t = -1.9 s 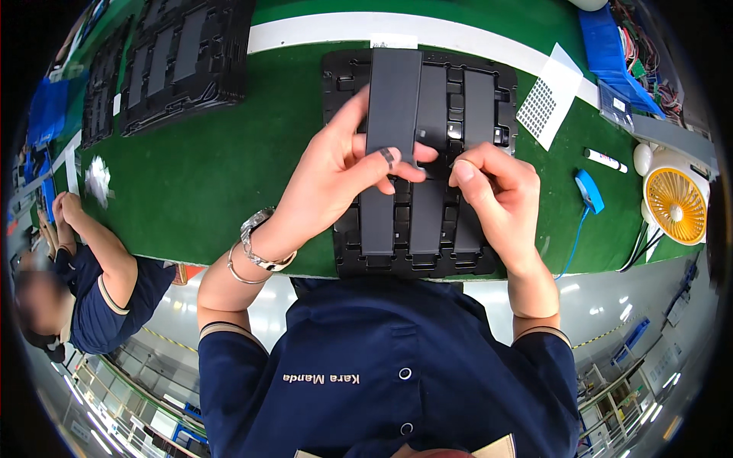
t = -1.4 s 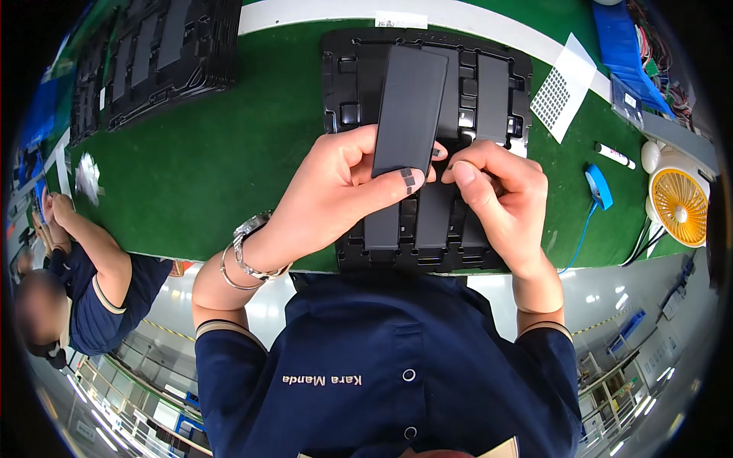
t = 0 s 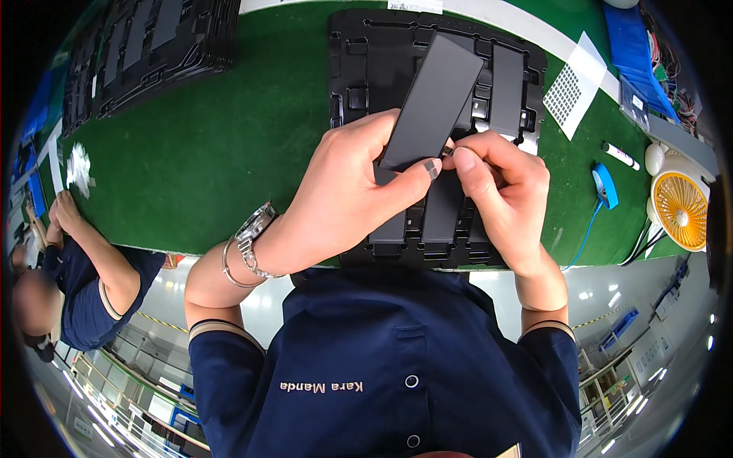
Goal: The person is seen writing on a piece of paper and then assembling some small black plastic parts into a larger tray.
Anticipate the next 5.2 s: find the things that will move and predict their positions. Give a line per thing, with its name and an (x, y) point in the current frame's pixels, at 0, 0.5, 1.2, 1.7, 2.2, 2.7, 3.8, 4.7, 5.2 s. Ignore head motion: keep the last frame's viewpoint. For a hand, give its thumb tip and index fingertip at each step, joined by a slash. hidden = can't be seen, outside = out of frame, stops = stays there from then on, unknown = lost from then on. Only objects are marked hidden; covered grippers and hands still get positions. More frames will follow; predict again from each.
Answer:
flat black rectangular battery: (432, 105) (432, 105) (433, 106) (381, 59) (400, 64) stops
flat black rectangular battery: (456, 79) (456, 79) (456, 79) (456, 79) (456, 79) (456, 79) (464, 67) (439, 104) (444, 111)
left hand: (434, 165)/(436, 144) (432, 166)/(435, 145) (428, 166)/(433, 144) (376, 101)/(383, 68) (419, 156)/(414, 142) (419, 175)/(425, 154) (435, 112)/(463, 76) (450, 164)/(452, 142) (448, 171)/(452, 147)
right hand: (455, 155)/(452, 158) (455, 154)/(451, 156) (450, 153)/(452, 154) (491, 129)/(487, 137) (443, 174)/(447, 169) (436, 182)/(444, 178) (501, 106)/(492, 137) (474, 156)/(474, 160) (467, 158)/(463, 161)

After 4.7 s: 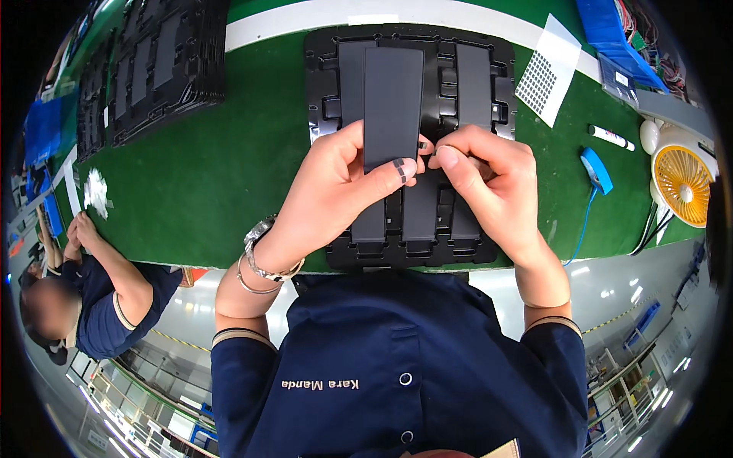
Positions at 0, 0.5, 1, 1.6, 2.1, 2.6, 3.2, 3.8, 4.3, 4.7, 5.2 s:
flat black rectangular battery: (392, 111) (398, 117) (398, 115) (399, 115) (391, 110) (381, 67) (407, 32) stops
left hand: (414, 165)/(419, 145) (413, 172)/(419, 149) (418, 171)/(421, 148) (417, 170)/(420, 148) (406, 161)/(414, 141) (396, 120)/(400, 67) (420, 143)/(413, 128) (435, 167)/(425, 142) (438, 165)/(431, 139) (461, 124)/(473, 85) (485, 94)/(472, 42)
right hand: (439, 155)/(443, 160) (433, 158)/(433, 162) (433, 157)/(431, 161) (432, 156)/(431, 161) (434, 146)/(441, 149) (521, 108)/(509, 118) (458, 155)/(460, 150) (440, 173)/(448, 169) (438, 173)/(452, 170) (526, 97)/(512, 125) (533, 78)/(519, 106)

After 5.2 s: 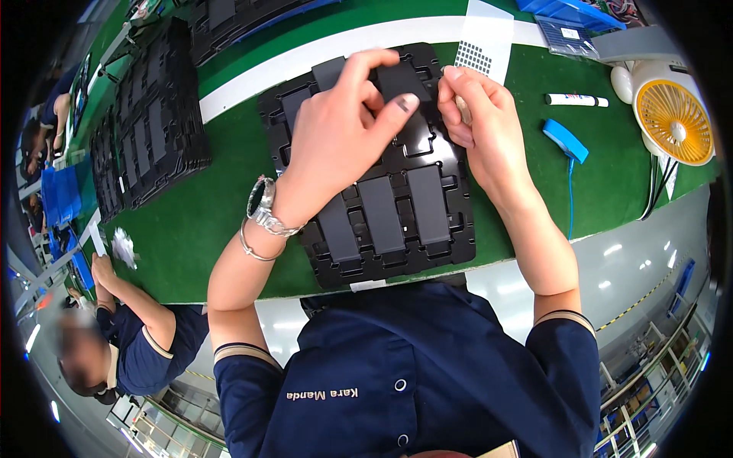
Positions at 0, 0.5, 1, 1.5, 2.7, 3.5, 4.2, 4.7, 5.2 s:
flat black rectangular battery: (403, 89) (344, 129) (354, 137) (360, 138) (396, 158) (408, 95) stops
flat black rectangular battery: (337, 227) (337, 227) (337, 227) (337, 227) (337, 227) (337, 227) (337, 227) (337, 227) (320, 204)
small white-handled blade tool: (463, 106) (406, 162) hidden hidden hidden hidden hidden (374, 176) (374, 171)
left hand: (409, 105)/(389, 61) (372, 174)/(383, 150) (370, 187)/(374, 169) (370, 190)/(371, 168) (393, 201)/(397, 180) (357, 172)/(352, 141) (352, 193)/(347, 180) (347, 267)/(339, 234) (339, 230)/(310, 169)
right hand: (451, 72)/(446, 104) (402, 152)/(408, 158) (390, 172)/(395, 176) (391, 171)/(393, 174) (401, 135)/(402, 91) (399, 138)/(405, 135) (375, 194)/(391, 190) (373, 178)/(397, 189) (372, 171)/(399, 186)

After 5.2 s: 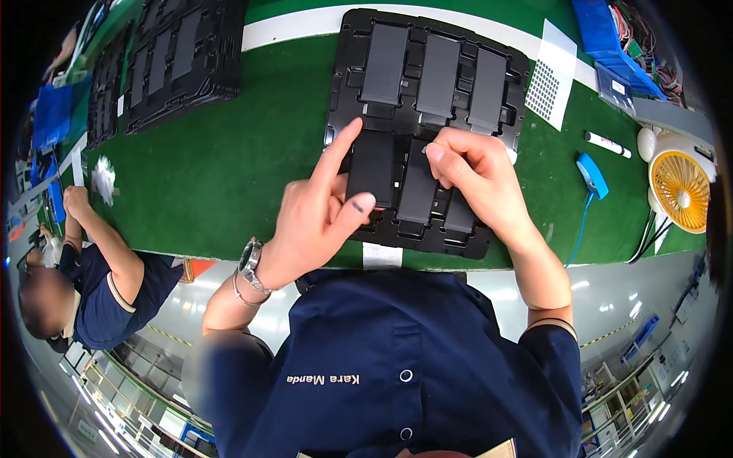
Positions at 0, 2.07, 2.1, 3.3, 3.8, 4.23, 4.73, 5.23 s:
flat black rectangular battery: (371, 168) (387, 148) (383, 148) hidden hidden hidden hidden (374, 135)
flat black rectangular battery: (418, 183) (418, 183) (418, 183) (418, 183) (418, 183) (418, 183) (418, 183) (429, 170)
small white-handled blade tool: (427, 150) hidden hidden hidden hidden hidden hidden (458, 119)
left hand: (376, 201)/(358, 129) (388, 185)/(406, 177) (383, 182)/(404, 177) (390, 198)/(403, 126) (399, 198)/(417, 151) (398, 187)/(409, 127) (401, 199)/(413, 148) (413, 204)/(427, 145)
right hand: (428, 149)/(446, 172) (432, 169)/(444, 171) (436, 165)/(448, 167) (408, 209)/(427, 210) (434, 179)/(443, 184) (414, 194)/(429, 193) (438, 172)/(452, 178) (459, 121)/(465, 144)

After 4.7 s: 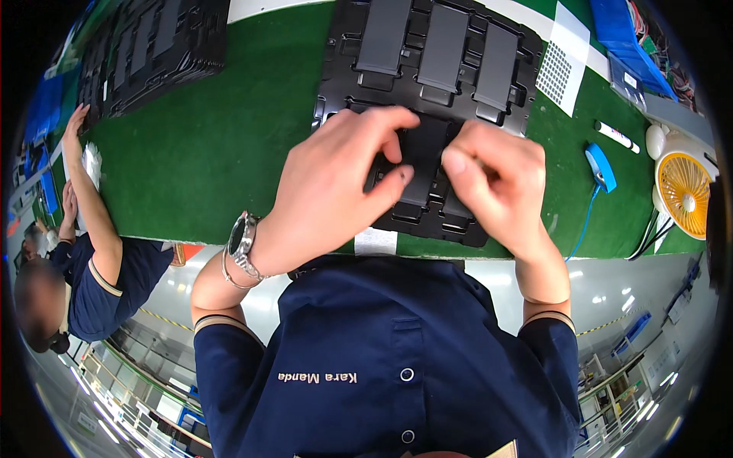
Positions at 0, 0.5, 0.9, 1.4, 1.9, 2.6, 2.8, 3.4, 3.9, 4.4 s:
flat black rectangular battery: (421, 159) (430, 149) (404, 100) (390, 97) (396, 100) (398, 101) (399, 102) (411, 123) (430, 129) (430, 129)
left hand: (398, 180)/(413, 124) (411, 186)/(428, 122) (412, 151)/(418, 91) (402, 152)/(417, 134) (405, 158)/(415, 138) (407, 159)/(415, 146) (406, 160)/(414, 147) (398, 155)/(417, 147) (399, 177)/(398, 84) (390, 167)/(417, 62)
right hand: (441, 151)/(456, 159) (465, 97)/(470, 123) (477, 126)/(477, 140) (435, 145)/(431, 154) (434, 143)/(427, 156) (433, 147)/(430, 161) (434, 147)/(429, 162) (479, 108)/(477, 117) (432, 165)/(445, 167) (419, 175)/(442, 178)

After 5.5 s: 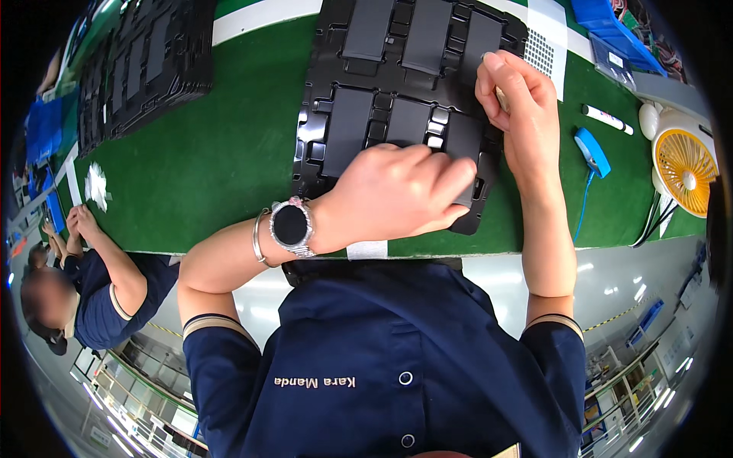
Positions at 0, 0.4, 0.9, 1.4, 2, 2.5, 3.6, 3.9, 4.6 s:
flat black rectangular battery: (463, 149) (437, 124) (377, 94) (384, 97) (386, 97) (377, 96) (395, 161) (407, 164) (392, 160)
small white-handled blade tool: (502, 98) hidden hidden hidden hidden hidden (560, 156) stops
left hand: (446, 203)/(457, 167) (427, 168)/(425, 102) (398, 142)/(410, 129) (402, 146)/(409, 129) (401, 150)/(409, 130) (400, 145)/(404, 117) (408, 216)/(386, 148) (408, 217)/(387, 153) (405, 215)/(385, 145)
right hand: (488, 58)/(492, 99) (509, 96)/(503, 119) (430, 139)/(434, 147) (425, 139)/(425, 151) (424, 140)/(425, 152) (541, 105)/(539, 108) (419, 204)/(426, 199) (420, 204)/(426, 198) (419, 200)/(416, 199)

